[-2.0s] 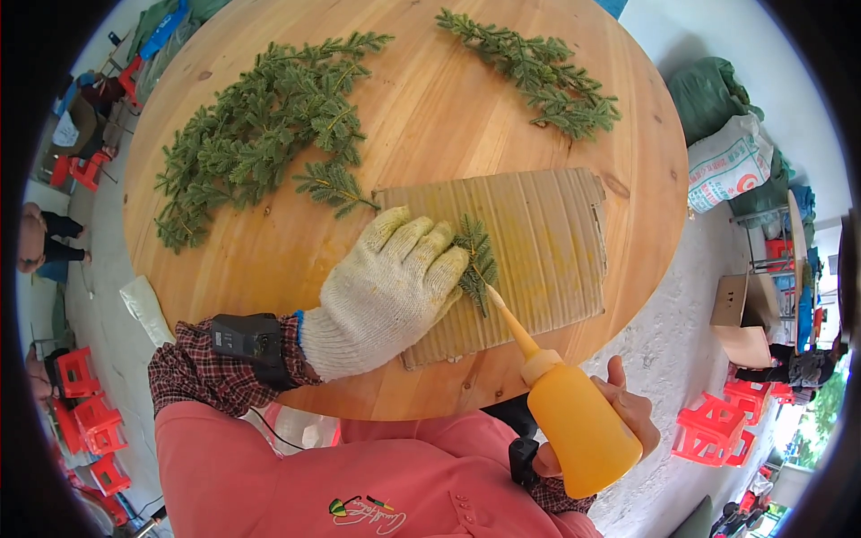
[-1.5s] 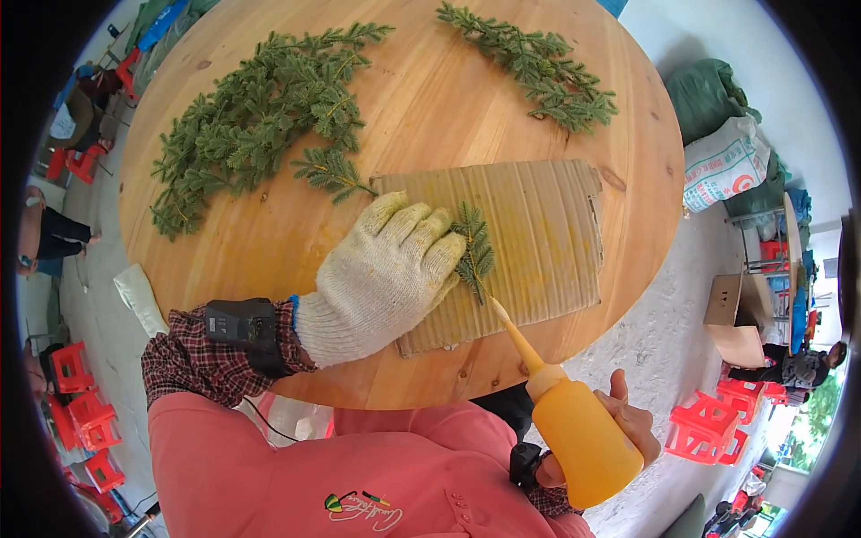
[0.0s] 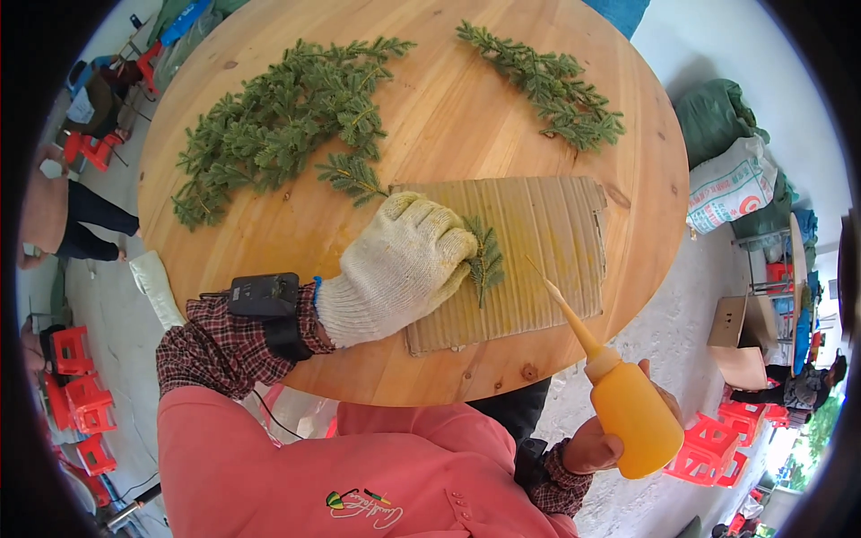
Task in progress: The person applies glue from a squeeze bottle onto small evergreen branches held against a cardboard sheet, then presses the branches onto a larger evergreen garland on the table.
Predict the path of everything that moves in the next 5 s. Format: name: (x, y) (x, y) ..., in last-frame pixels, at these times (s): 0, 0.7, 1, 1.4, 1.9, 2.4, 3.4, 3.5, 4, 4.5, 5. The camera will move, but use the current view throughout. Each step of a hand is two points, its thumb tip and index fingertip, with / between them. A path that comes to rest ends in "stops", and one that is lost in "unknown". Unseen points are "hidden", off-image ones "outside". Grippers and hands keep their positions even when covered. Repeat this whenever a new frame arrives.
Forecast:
orange squeeze glue bottle: (632, 414) (649, 380) (636, 327) (651, 295) (639, 281) (638, 284) (650, 291) (646, 289) (638, 282) (624, 289) (630, 291)
left hand: (451, 268)/(462, 248) (312, 117)/(309, 104) (423, 114)/(411, 101) (493, 84)/(481, 71) (503, 56)/(485, 34) (491, 78)/(486, 68) (460, 87)/(443, 80) (450, 84)/(432, 77) (502, 87)/(485, 76) (518, 86)/(496, 85) (538, 101)/(525, 98)
right hand: (607, 444)/(658, 383) (648, 407)/(662, 361) (654, 356)/(640, 313) (674, 312)/(655, 265) (666, 302)/(651, 253) (653, 297)/(635, 252) (667, 315)/(649, 264) (663, 311)/(647, 262) (654, 305)/(642, 253) (648, 300)/(628, 264) (641, 313)/(629, 272)

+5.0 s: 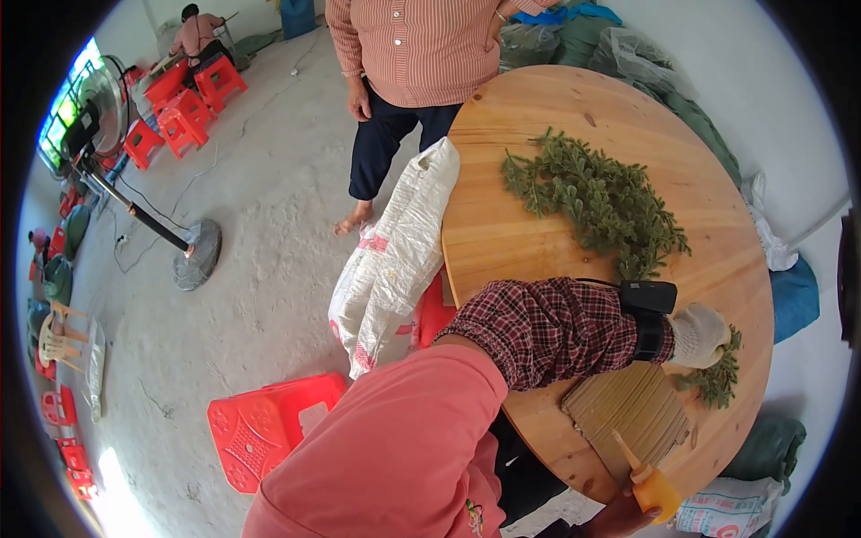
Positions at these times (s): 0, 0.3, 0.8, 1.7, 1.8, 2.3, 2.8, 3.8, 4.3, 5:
orange squeeze glue bottle: (657, 494) (650, 500) (640, 513) (640, 516) (640, 516) (632, 515) (630, 515) (633, 507) (629, 522) (629, 521)
small evergreen sprig: hidden hidden (657, 386) (639, 411) (638, 404) (621, 397) (620, 399) (621, 397) (620, 398) hidden
left hand: (717, 353)/(712, 345) (714, 357)/(716, 346) (635, 387)/(652, 374) (625, 380)/(645, 399) (637, 371)/(660, 389) (578, 410)/(614, 406) (571, 414)/(613, 406) stops
right hand: (653, 509)/(663, 484) (649, 526)/(662, 491) outside/(650, 508) outside/(651, 511) outside/(652, 509) outside/(643, 510) (623, 526)/(645, 505) (619, 514)/(647, 504) (618, 524)/(644, 523) (616, 519)/(644, 523)

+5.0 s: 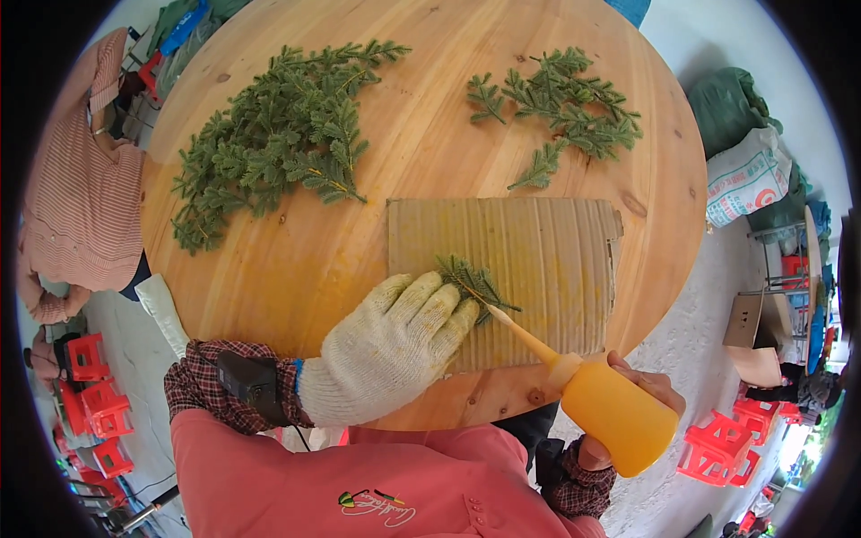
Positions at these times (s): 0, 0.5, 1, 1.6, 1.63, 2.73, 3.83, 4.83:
orange squeeze glue bottle: (613, 413) (631, 428) (656, 424) (652, 336) (653, 337) (664, 381) (628, 399) (594, 404)
small evergreen sprig: (540, 167) (540, 167) (540, 167) (540, 167) (540, 167) (537, 176) (469, 272) (473, 273)
right hand: (576, 450)/(650, 377) (610, 462)/(649, 378) (649, 455)/(676, 383) (678, 367)/(667, 317) (679, 367)/(667, 317) (682, 409)/(676, 362) (627, 426)/(653, 368) (534, 436)/(638, 374)

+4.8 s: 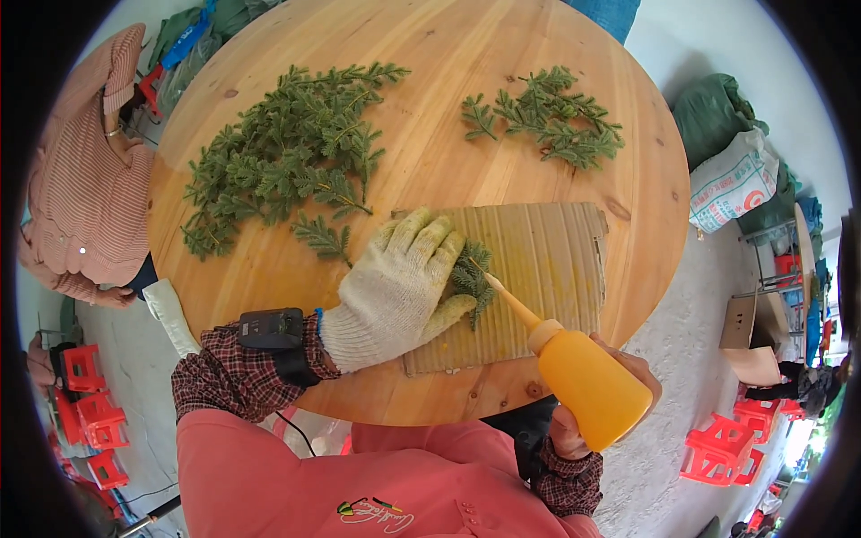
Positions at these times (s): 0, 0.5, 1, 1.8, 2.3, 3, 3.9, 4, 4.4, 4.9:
orange squeeze glue bottle: (589, 386) (591, 413) (587, 436) (598, 444) (593, 424) (644, 333) (637, 306) stops
small evergreen sprig: (471, 274) (472, 278) (472, 279) (471, 282) (477, 281) (485, 281) (476, 305) (470, 298) hidden hidden
left hand: (459, 301)/(455, 235) (461, 305)/(453, 234) (464, 315)/(452, 235) (462, 320)/(452, 233) unknown
right hand: (535, 417)/(629, 359) (544, 452)/(621, 378) (555, 471)/(610, 396) (566, 484)/(625, 398) (557, 468)/(615, 382) (676, 370)/(644, 305) (670, 329)/(649, 289) stops

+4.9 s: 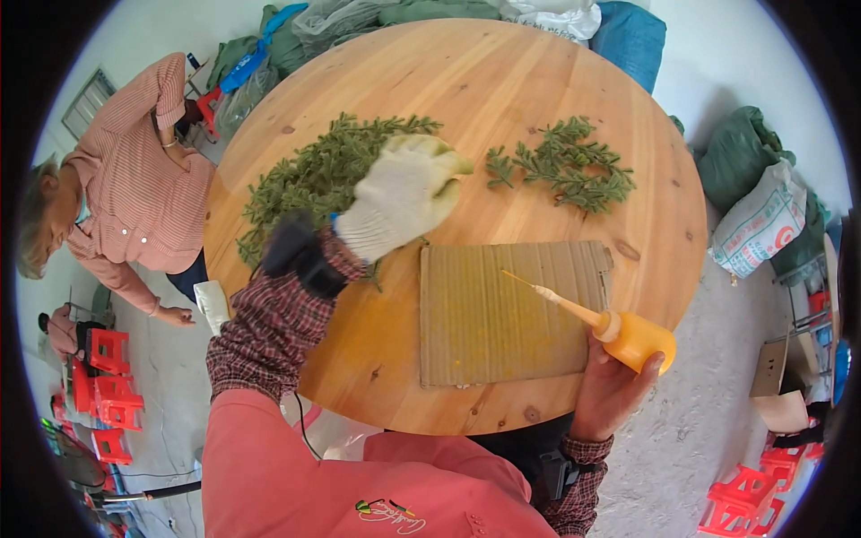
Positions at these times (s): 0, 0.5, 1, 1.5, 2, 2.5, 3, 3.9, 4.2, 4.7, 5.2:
orange squeeze glue bottle: (635, 340) (636, 343) (637, 342) (640, 343) (635, 355) (605, 432) (597, 433) (639, 316) (651, 317) (640, 326) (652, 322)
small evergreen sprig: hidden hidden (476, 265) (495, 321) (492, 317) (493, 316) (497, 310) (520, 305) stops
left hand: (451, 184)/(464, 163) (501, 181)/(509, 169) (475, 305)/(485, 282) (479, 323)/(492, 304) (479, 331)/(487, 294) (479, 334)/(486, 279) (489, 333)/(484, 271) (515, 330)/(502, 266) stops
right hand: (665, 363)/(650, 324) (667, 365)/(650, 328) (666, 364)/(650, 327) (667, 367)/(654, 328) (653, 383)/(646, 340) (568, 459)/(632, 403) (557, 462)/(634, 408) (672, 336)/(665, 312) (678, 335)/(677, 308) (664, 342)/(665, 313) (675, 334)/(673, 308)

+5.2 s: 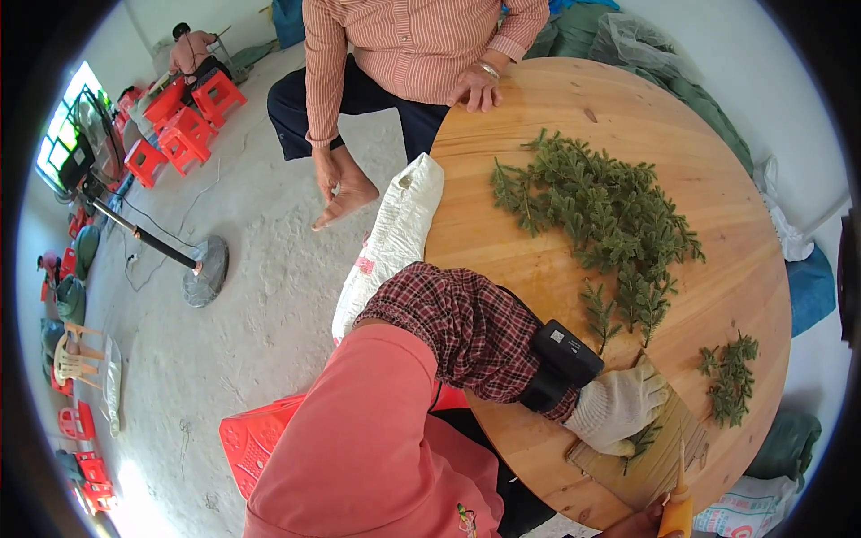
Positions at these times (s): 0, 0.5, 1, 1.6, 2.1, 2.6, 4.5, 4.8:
orange squeeze glue bottle: (677, 515) (676, 517) (673, 525) outside outside outside outside outside
left hand: (624, 450)/(654, 403) (623, 449)/(653, 402) (636, 448)/(657, 413) (641, 426)/(674, 417) (609, 434)/(653, 415) (599, 442)/(649, 409) unknown
right hand: (680, 534)/(691, 517) (696, 532)/(698, 515) (682, 534)/(688, 504) outside outside outside outside outside

